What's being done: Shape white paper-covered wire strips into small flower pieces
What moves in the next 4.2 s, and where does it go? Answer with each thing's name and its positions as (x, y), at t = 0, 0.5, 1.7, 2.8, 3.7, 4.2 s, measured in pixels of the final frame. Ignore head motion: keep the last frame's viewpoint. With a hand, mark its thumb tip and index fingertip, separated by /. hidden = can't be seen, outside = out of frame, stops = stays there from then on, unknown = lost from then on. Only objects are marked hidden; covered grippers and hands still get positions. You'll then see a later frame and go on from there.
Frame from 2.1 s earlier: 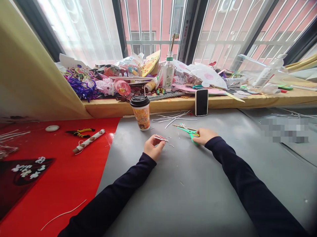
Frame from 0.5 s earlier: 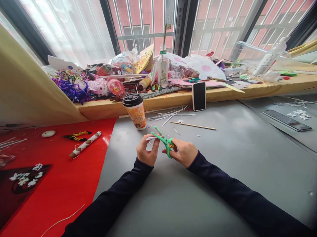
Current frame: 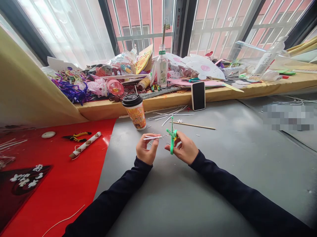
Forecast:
green scissors: (173, 136) (181, 131) (172, 135) (181, 133) (187, 129) (172, 139)
bundle of white wire strips: (153, 137) (169, 142) (158, 137) (172, 141) (172, 138) (162, 136)
left hand: (159, 139)/(157, 137) (171, 148)/(169, 146) (161, 138)/(156, 136) (167, 145)/(167, 141) (169, 144)/(167, 139) (161, 140)/(159, 136)
right hand: (167, 146)/(172, 141) (172, 142)/(176, 135) (175, 143)/(179, 140) (174, 145)/(179, 136) (177, 138)/(180, 134) (171, 147)/(178, 143)

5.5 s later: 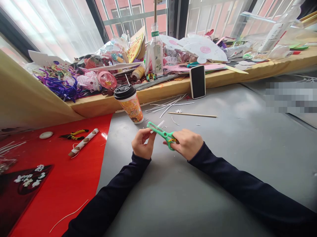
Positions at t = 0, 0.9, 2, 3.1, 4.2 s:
green scissors: (165, 135) (177, 121) stops
bundle of white wire strips: (157, 127) (158, 132) (160, 134) (160, 134) (170, 140)
left hand: (156, 134)/(152, 131) (157, 131)/(156, 128) (160, 132)/(159, 127) (161, 133)/(159, 130) (168, 139)/(167, 135)
right hand: (166, 142)/(176, 142) (181, 123)/(184, 119) (164, 144)/(163, 130) (167, 144)/(166, 144) (168, 137)/(167, 134)

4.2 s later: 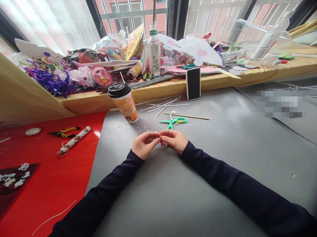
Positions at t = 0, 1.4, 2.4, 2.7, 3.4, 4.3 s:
bundle of white wire strips: (163, 140) (162, 135) (155, 139) (156, 141) (156, 137) (160, 141)
left hand: (161, 140)/(160, 135) (161, 146)/(164, 145) (152, 132)/(153, 132) (153, 133)/(154, 133) (154, 132)/(153, 131) (153, 141)/(156, 130)
right hand: (161, 137)/(160, 135) (164, 137)/(166, 133) (160, 145)/(157, 138) (161, 147)/(159, 141) (163, 143)/(167, 138) (165, 140)/(164, 136)

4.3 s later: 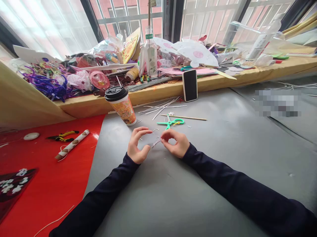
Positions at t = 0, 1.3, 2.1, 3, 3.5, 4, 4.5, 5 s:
bundle of white wire strips: (157, 143) (150, 146) (151, 145) (157, 148) stops
thin wooden stick: (184, 117) (181, 120) (173, 132) (178, 137) (181, 139) (178, 139) stops
left hand: (150, 143)/(153, 133) (152, 138)/(151, 138) (150, 137)/(149, 135) (154, 139)/(153, 139) (156, 143)/(151, 133) (156, 145)/(152, 133) (158, 145)/(156, 140) (157, 143)/(157, 143)
right hand: (162, 142)/(161, 138) (179, 122)/(179, 121) (167, 135)/(157, 131) (158, 140)/(152, 136) (157, 140)/(153, 139) (159, 143)/(154, 141) (159, 143)/(157, 143) (160, 141)/(157, 141)

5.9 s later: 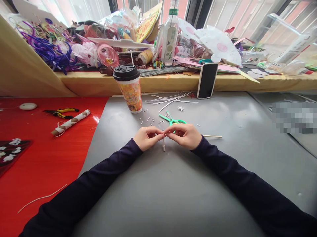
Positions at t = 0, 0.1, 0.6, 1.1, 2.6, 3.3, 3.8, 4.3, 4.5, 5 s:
thin wooden stick: (194, 136) (195, 135) (201, 132) (208, 131) (206, 135) (201, 139) (201, 140) (202, 141) (206, 140) (208, 133)

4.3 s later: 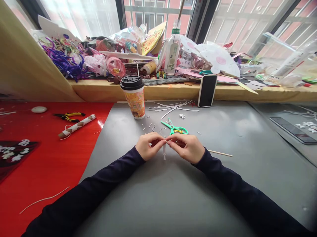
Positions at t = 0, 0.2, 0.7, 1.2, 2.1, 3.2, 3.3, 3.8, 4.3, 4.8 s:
bundle of white wire strips: (164, 150) (165, 151) (166, 155) (168, 152) (167, 153) (167, 148) (167, 147) (160, 140) (158, 133) (161, 136)
thin wooden stick: (201, 149) (205, 148) (207, 141) (208, 143) (208, 141) (203, 143) (202, 143) (185, 136) (171, 130) (185, 143)
left hand: (166, 142)/(166, 143) (166, 143)/(166, 144) (166, 146)/(168, 146) (165, 144)/(167, 145) (165, 144)/(165, 146) (167, 142)/(167, 143) (167, 142)/(167, 142) (160, 131)/(159, 135) (162, 135)/(162, 131) (163, 136)/(165, 127)
right hand: (170, 143)/(166, 141) (171, 144)/(166, 140) (172, 145)/(169, 145) (171, 144)/(170, 142) (171, 144)/(171, 143) (172, 143)/(165, 139) (172, 142)/(165, 138) (193, 134)/(188, 133) (179, 136)/(175, 130) (171, 144)/(167, 135)

